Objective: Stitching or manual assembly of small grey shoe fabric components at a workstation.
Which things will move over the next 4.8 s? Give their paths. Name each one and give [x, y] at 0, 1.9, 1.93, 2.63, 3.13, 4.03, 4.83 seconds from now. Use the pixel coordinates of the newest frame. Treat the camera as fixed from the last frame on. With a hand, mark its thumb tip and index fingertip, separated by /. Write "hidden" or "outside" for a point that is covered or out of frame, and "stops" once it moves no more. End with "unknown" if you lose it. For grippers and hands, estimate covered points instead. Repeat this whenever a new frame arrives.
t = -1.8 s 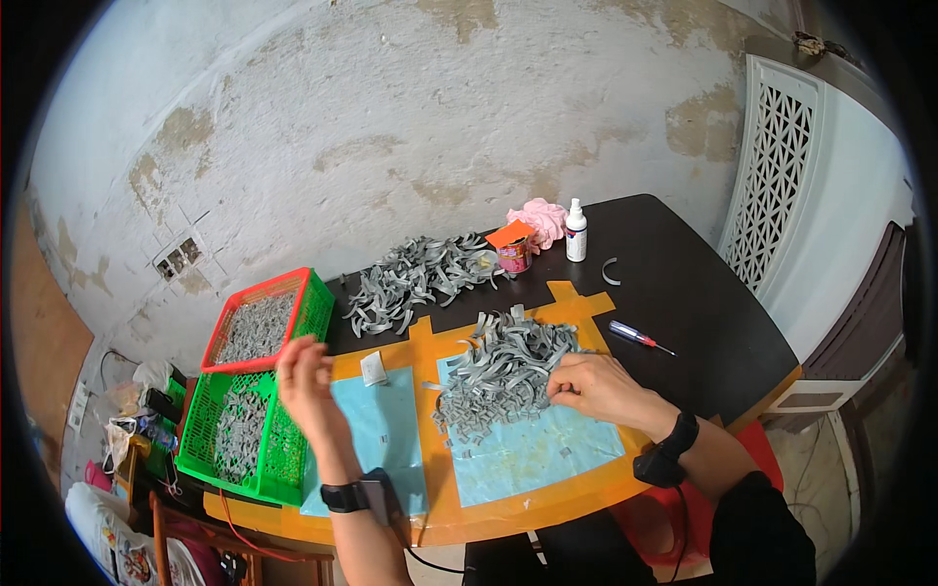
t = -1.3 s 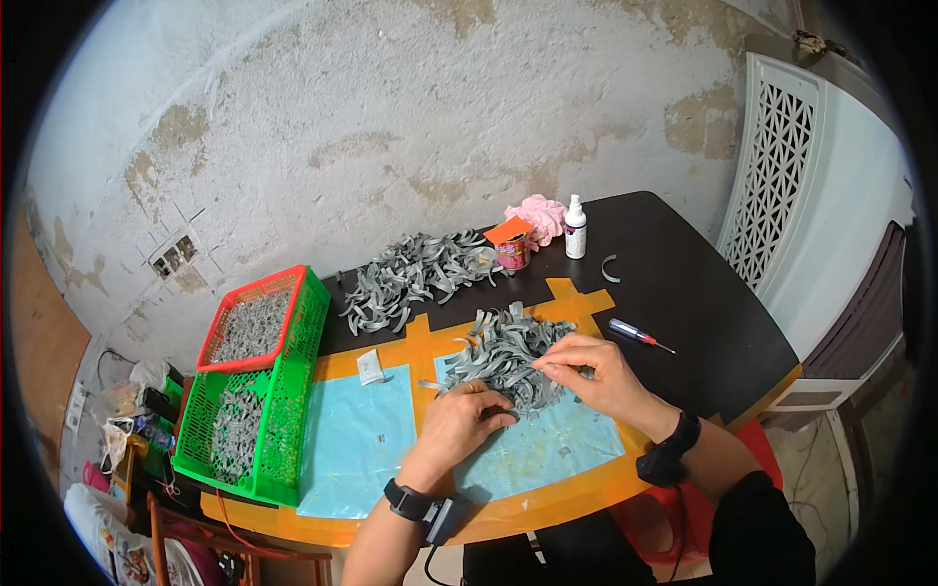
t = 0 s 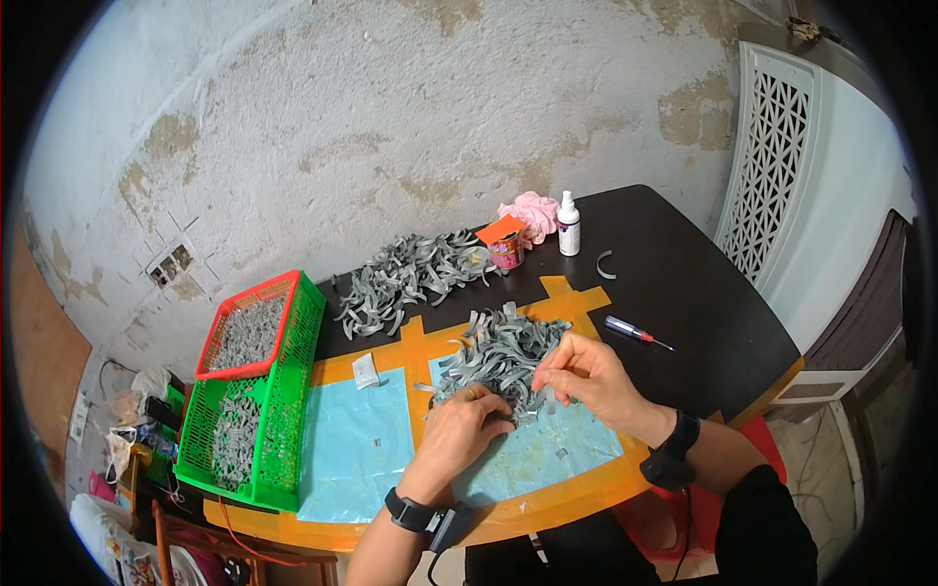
grey fabric strip: [541, 379] [530, 412] [529, 412] [526, 409] [536, 405] [523, 406] [514, 405]
left hand: [509, 425]/[506, 411] [521, 413]/[526, 402] [521, 413]/[527, 403] [521, 413]/[527, 405] [515, 402]/[519, 397] [520, 414]/[513, 402] [520, 415]/[517, 400]
right hand: [549, 374]/[557, 374] [541, 405]/[538, 389] [541, 406]/[538, 390] [537, 412]/[539, 397] [551, 407]/[529, 403] [539, 401]/[533, 379] [532, 413]/[527, 391]

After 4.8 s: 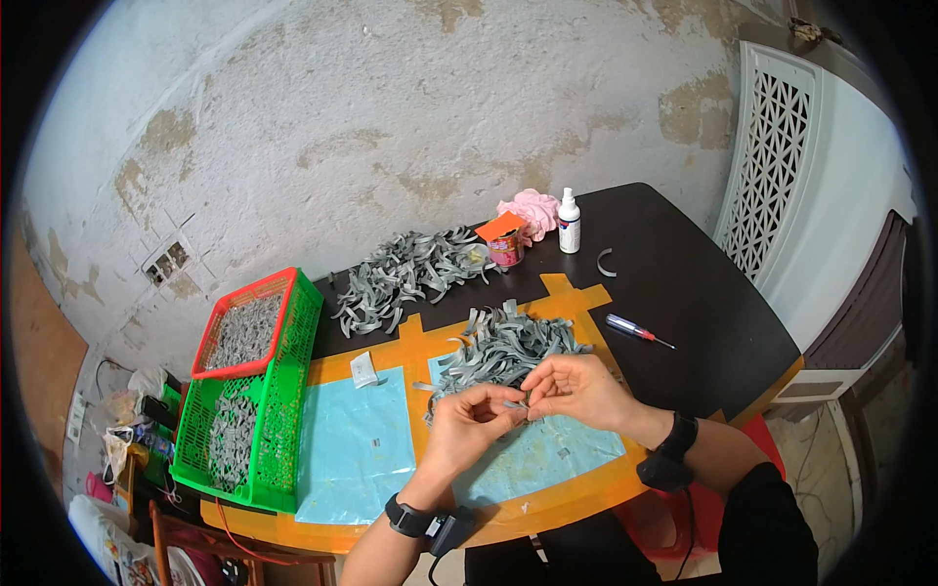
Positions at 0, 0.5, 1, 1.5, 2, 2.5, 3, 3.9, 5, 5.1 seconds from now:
right hand: [534, 412]/[529, 390] [540, 406]/[534, 391] [544, 408]/[530, 393] [545, 419]/[540, 416] [541, 415]/[542, 404] [543, 406]/[539, 402] [543, 400]/[537, 394] [536, 400]/[529, 394] [539, 415]/[540, 408] [540, 415]/[540, 407]

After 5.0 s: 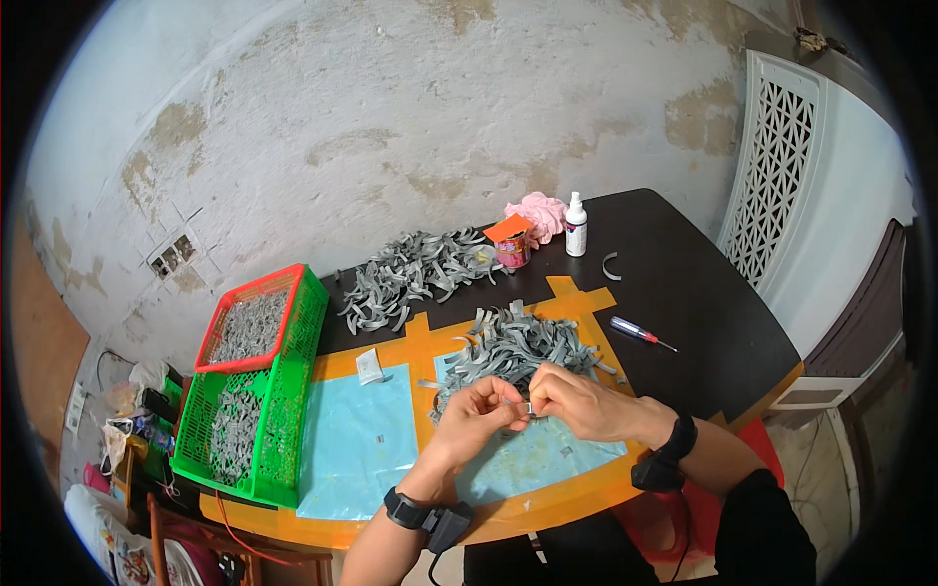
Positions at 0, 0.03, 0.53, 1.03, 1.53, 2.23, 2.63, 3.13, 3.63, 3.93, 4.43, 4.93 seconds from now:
left hand: [521, 407]/[520, 400] [520, 407]/[520, 400] [521, 405]/[515, 399] [523, 405]/[514, 391] [533, 412]/[533, 395] stops
right hand: [543, 414]/[544, 406] [544, 414]/[545, 406] [541, 413]/[543, 399] [548, 400]/[555, 385] [546, 403]/[543, 386] [547, 410]/[541, 413] [553, 415]/[550, 419] [547, 408]/[540, 402] [543, 404]/[541, 397] [544, 401]/[540, 401] [542, 404]/[542, 393] [543, 409]/[539, 387]

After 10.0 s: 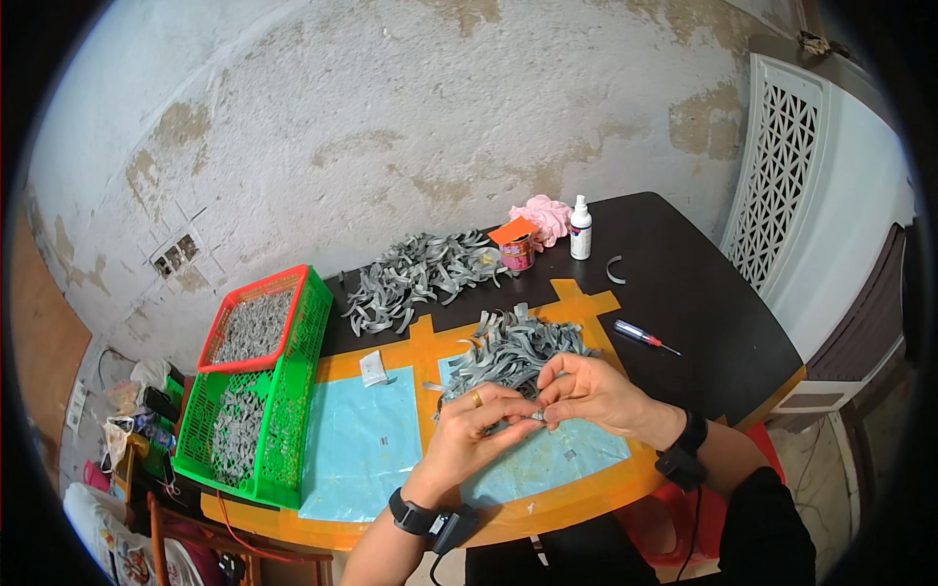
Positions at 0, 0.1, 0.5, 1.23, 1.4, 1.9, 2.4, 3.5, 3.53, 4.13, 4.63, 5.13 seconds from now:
left hand: [533, 425]/[536, 408] [533, 424]/[536, 408] [534, 425]/[538, 410] [536, 428]/[539, 412] [536, 427]/[539, 410] [540, 422]/[540, 406] [544, 424]/[542, 407] [527, 425]/[529, 413] [527, 425]/[529, 414] [525, 424]/[524, 416] stops
right hand: [553, 411]/[545, 388] [553, 411]/[545, 388] [553, 414]/[546, 390] [554, 413]/[544, 388] [553, 413]/[543, 386] [552, 410]/[551, 388] [552, 413]/[553, 387] [548, 413]/[566, 389] [548, 413]/[566, 390] [546, 411]/[555, 393] [545, 411]/[542, 407] [546, 411]/[544, 411]

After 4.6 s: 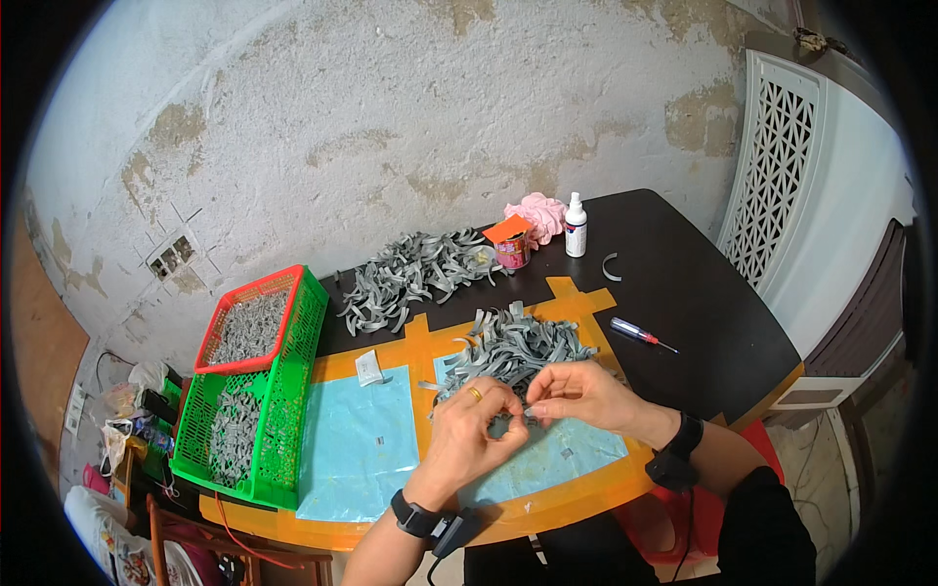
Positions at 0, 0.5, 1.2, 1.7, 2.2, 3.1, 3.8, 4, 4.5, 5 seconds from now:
grey fabric strip: [528, 412] [527, 412] [527, 410] [523, 401] [524, 395] [462, 344] hidden hidden hidden hidden
small metal buckle: hidden hidden hidden [523, 401] [522, 395] [466, 346] hidden hidden hidden hidden
left hand: [516, 419]/[513, 412] [517, 418]/[513, 411] [534, 419]/[525, 404] [518, 401]/[520, 386] [499, 382]/[508, 376] [459, 366]/[470, 358] [194, 386]/[195, 381] [383, 403]/[382, 388] [497, 437]/[489, 427] [505, 390]/[511, 376]
right hand: [540, 409]/[537, 405] [542, 410]/[539, 410] [543, 410]/[537, 412] [545, 395]/[536, 398] [541, 398]/[527, 391] [555, 390]/[549, 385] [541, 392]/[541, 391] [542, 382]/[544, 378] [530, 399]/[531, 396] [540, 375]/[531, 376]

